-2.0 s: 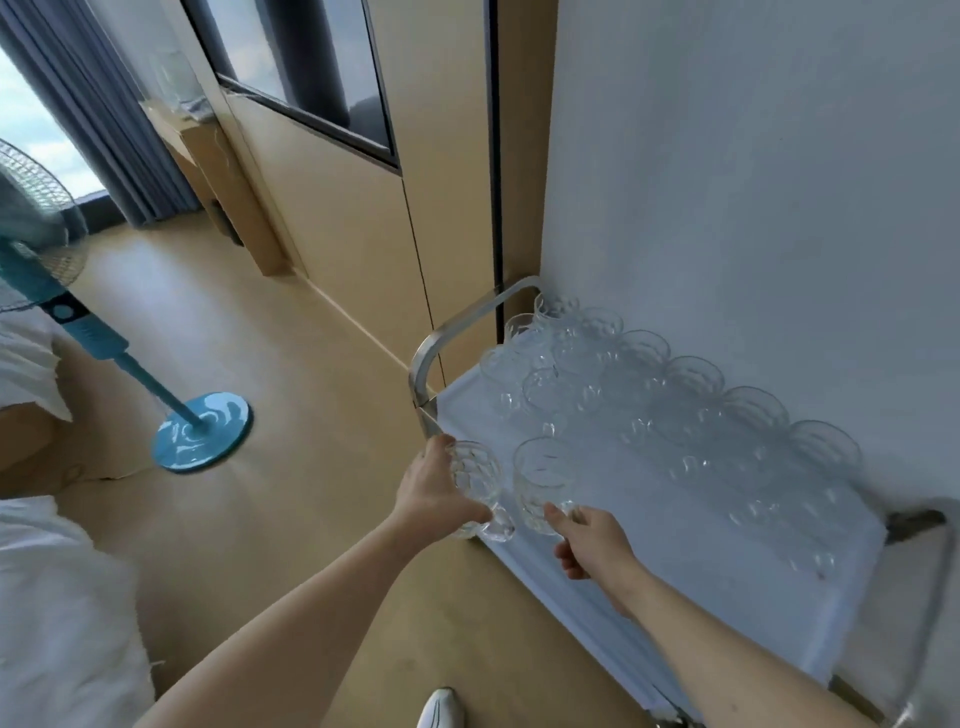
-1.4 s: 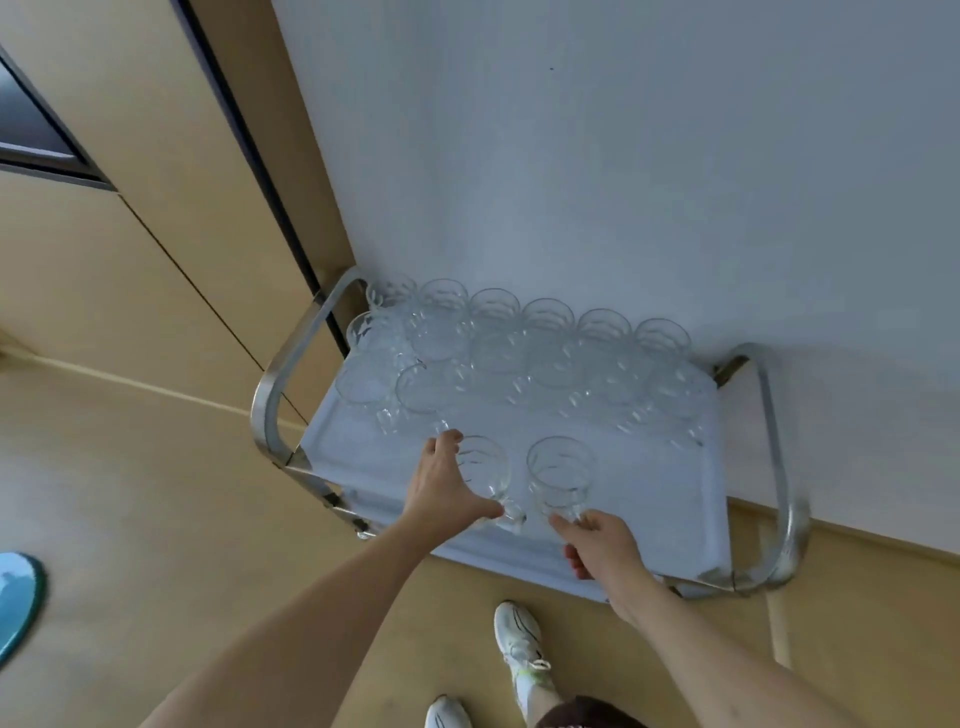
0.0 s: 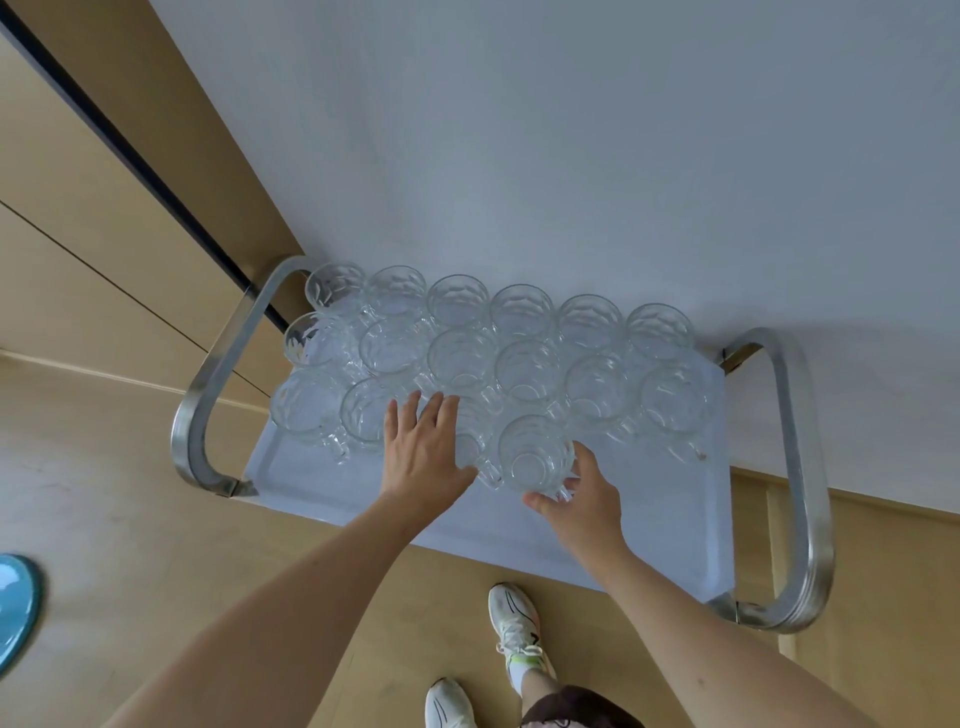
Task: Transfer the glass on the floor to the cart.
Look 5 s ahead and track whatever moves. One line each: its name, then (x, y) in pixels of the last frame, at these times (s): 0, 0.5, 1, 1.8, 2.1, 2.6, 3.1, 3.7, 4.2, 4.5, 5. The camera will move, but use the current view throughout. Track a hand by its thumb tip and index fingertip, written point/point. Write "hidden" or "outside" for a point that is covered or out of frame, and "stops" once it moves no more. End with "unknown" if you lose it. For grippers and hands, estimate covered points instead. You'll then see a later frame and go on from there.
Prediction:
left hand: (476, 463)/(449, 392) (472, 454)/(447, 386) (491, 440)/(469, 363) outside unknown
right hand: (521, 496)/(560, 445) (512, 483)/(554, 434) (526, 480)/(588, 423) outside unknown

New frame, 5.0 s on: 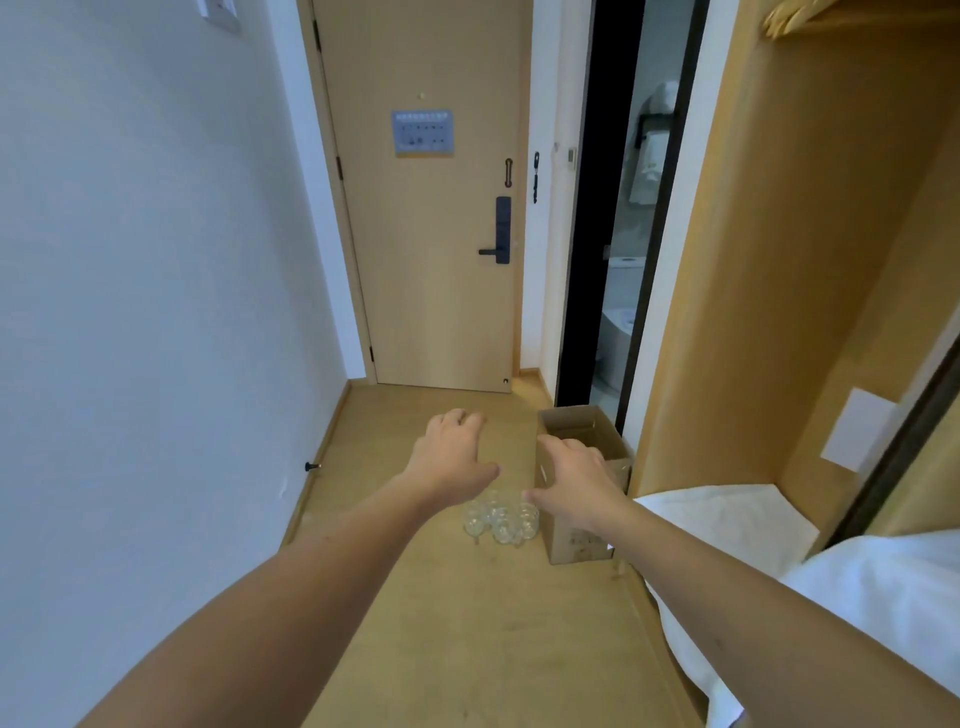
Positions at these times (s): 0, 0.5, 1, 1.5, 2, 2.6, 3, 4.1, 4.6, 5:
clear glass mug: (504, 531) (504, 531) (504, 531) (504, 531) (504, 531) (504, 531) (504, 531) (500, 529) (487, 442) (456, 319)
clear glass mug: (526, 521) (526, 521) (526, 521) (526, 521) (526, 521) (526, 521) (526, 521) (530, 528) (519, 444) (499, 331)
left hand: (498, 463)/(478, 413) (474, 422)/(464, 390) (464, 390)/(456, 372) (479, 407)/(470, 397) (491, 432)/(478, 432) (500, 513)/(491, 517) (513, 533)/(505, 536) (503, 527)/(503, 528) (490, 432)/(491, 438) (456, 308)/(456, 312)
right hand: (521, 490)/(541, 431) (495, 440)/(514, 402) (479, 404)/(499, 384) (496, 423)/(510, 414) (510, 445)/(523, 443) (516, 526)/(526, 527) (516, 538)/(524, 540) (530, 529)/(527, 533) (519, 437)/(516, 446) (489, 327)/(495, 331)

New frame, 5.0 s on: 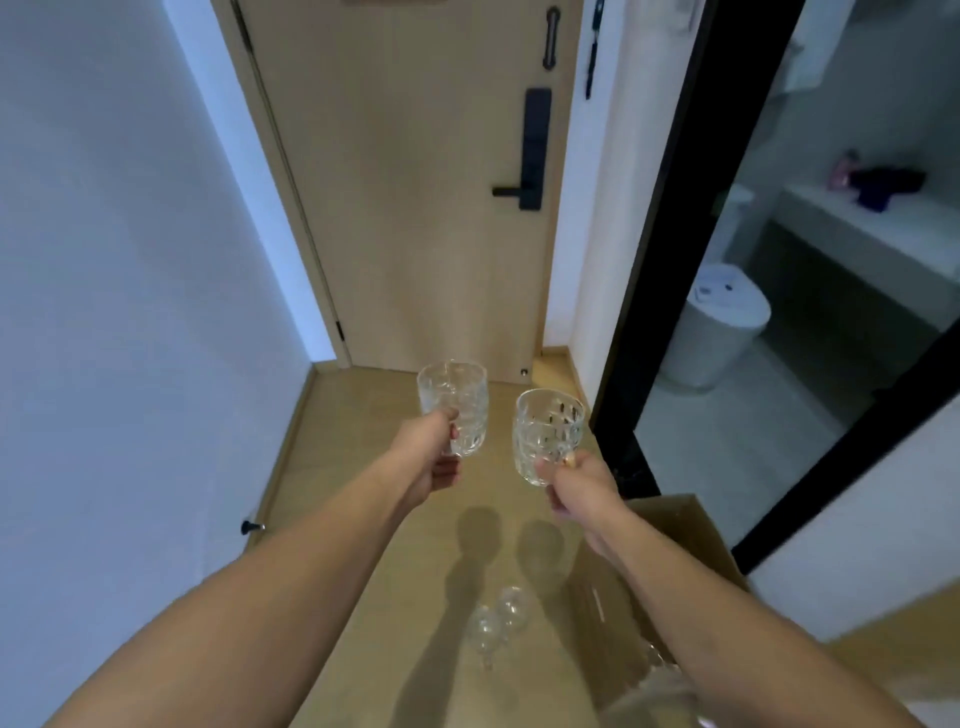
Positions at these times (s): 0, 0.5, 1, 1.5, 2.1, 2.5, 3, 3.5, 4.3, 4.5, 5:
clear glass mug: (454, 405) (180, 167) outside hidden hidden hidden hidden hidden hidden hidden hidden
clear glass mug: (547, 435) (380, 222) outside hidden hidden hidden hidden hidden hidden hidden hidden
left hand: (455, 412)/(454, 433) (155, 153)/(168, 197) outside unknown
right hand: (534, 461)/(544, 462) (388, 230)/(434, 244) outside/(44, 334) unknown

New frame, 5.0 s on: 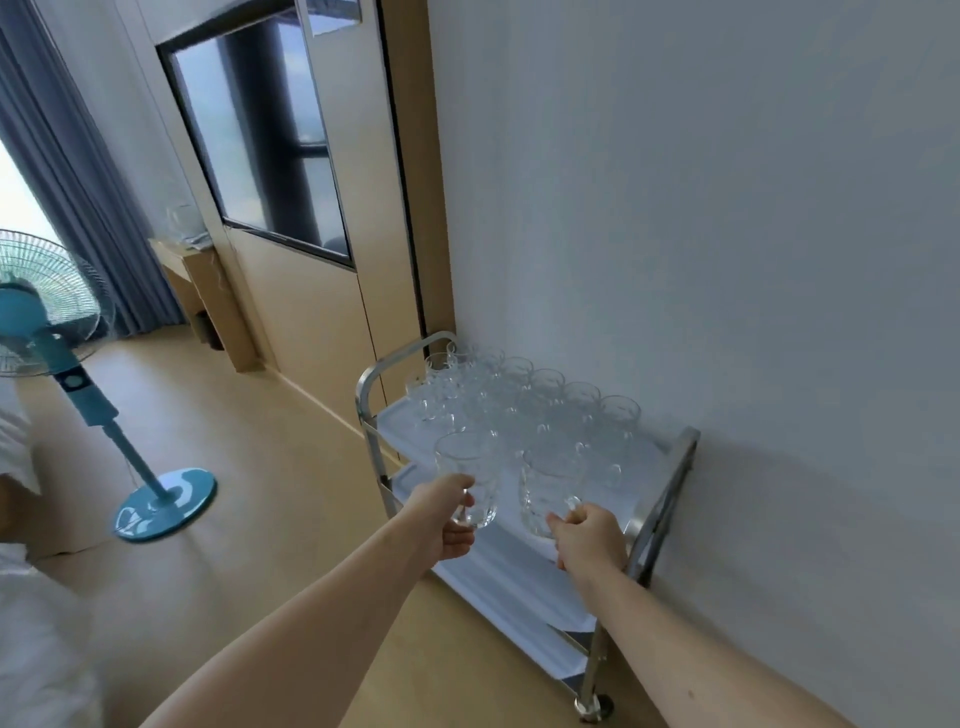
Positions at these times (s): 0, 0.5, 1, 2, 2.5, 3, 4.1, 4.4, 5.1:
clear glass mug: (466, 480) (516, 467) (540, 458) (551, 464) (554, 459) (551, 446) hidden hidden hidden
clear glass mug: (552, 489) (583, 486) (588, 490) (597, 496) (599, 484) (595, 473) hidden hidden hidden
left hand: (472, 483)/(469, 507) (520, 476)/(516, 493) (544, 475)/(542, 493) (555, 487)/(557, 499) (568, 480)/(566, 504) (564, 463)/(564, 474) outside outside unknown
right hand: (550, 516)/(567, 532) (573, 509)/(578, 521) (583, 527)/(581, 530) (589, 523)/(588, 528) (595, 512)/(597, 516) (581, 494)/(602, 497) outside unknown

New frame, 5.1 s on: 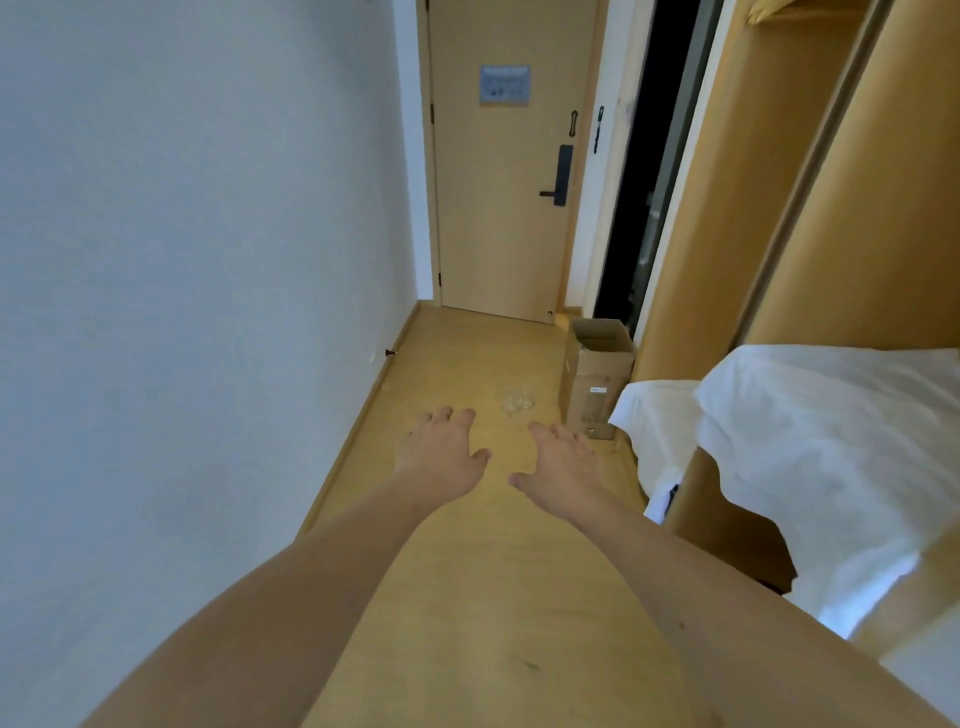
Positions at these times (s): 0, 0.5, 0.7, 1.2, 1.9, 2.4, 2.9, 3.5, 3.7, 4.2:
left hand: (488, 447)/(469, 411) (473, 370)/(464, 347) (463, 344)/(456, 325) (480, 315)/(475, 303) (523, 288)/(514, 281) (515, 287)/(509, 282) (502, 286)/(496, 285) (510, 292)/(503, 293) (516, 300)/(507, 302) (513, 338)/(504, 341)
right hand: (508, 470)/(533, 423) (480, 392)/(504, 362) (475, 363)/(498, 339) (493, 332)/(512, 318) (537, 300)/(549, 290) (528, 296)/(540, 291) (516, 294)/(529, 292) (526, 301)/(536, 303) (533, 309)/(540, 312) (530, 347)/(534, 350)

